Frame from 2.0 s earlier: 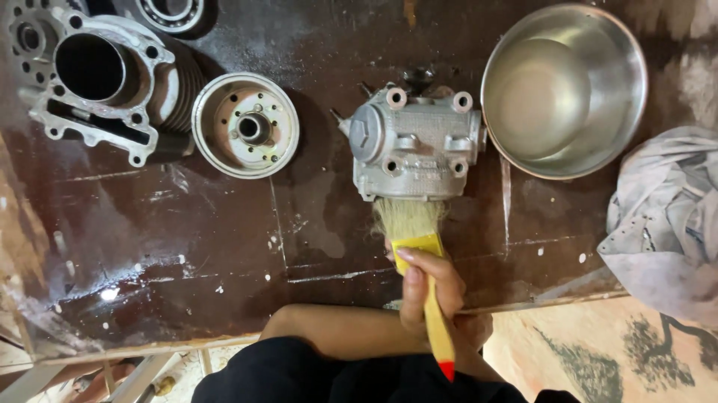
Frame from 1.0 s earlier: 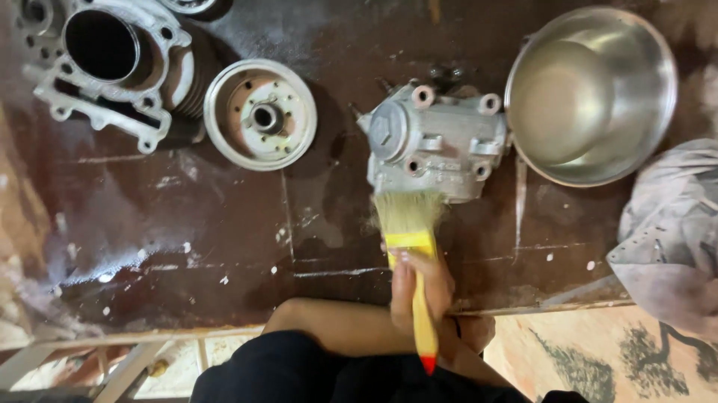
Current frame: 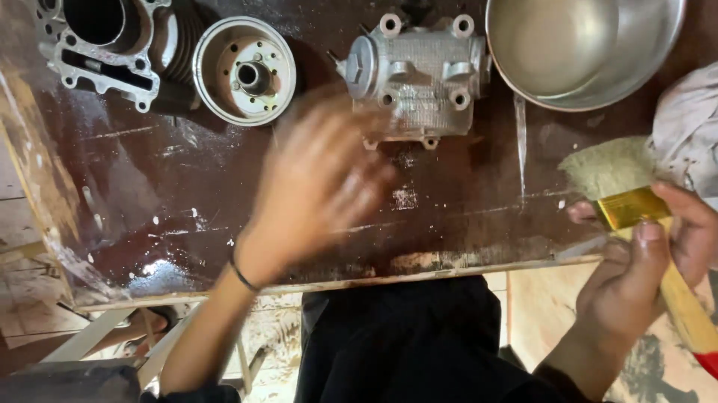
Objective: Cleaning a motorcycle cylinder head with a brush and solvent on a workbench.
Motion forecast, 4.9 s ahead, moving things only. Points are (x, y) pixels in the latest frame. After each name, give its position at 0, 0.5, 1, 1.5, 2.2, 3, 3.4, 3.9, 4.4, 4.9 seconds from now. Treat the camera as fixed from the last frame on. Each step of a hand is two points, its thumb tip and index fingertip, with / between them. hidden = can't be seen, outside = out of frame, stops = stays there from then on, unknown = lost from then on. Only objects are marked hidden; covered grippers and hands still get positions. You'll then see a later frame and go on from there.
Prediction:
yellow paintbrush with red tip: (653, 246) (563, 217) (536, 205) (535, 174) (532, 186) (517, 165) (527, 151) (549, 127) (571, 113) (577, 109)
silver motorcycle cylinder head: (415, 81) (414, 84) (420, 123) (425, 117) (392, 109) (278, 81) stops
left hand: (381, 173)/(384, 149) (433, 157)/(440, 8) (352, 128)/(449, 92) (422, 194)/(372, 35) (460, 271)/(542, 78) outside outside outside outside outside
right hand: (646, 219)/(655, 194) (542, 198)/(562, 170) (515, 192)/(544, 167) (506, 152)/(511, 125) (495, 174)/(487, 149) (496, 151)/(481, 139) (516, 136)/(493, 128) (539, 108)/(518, 96) (554, 97)/(538, 80) (551, 94)/(541, 77)

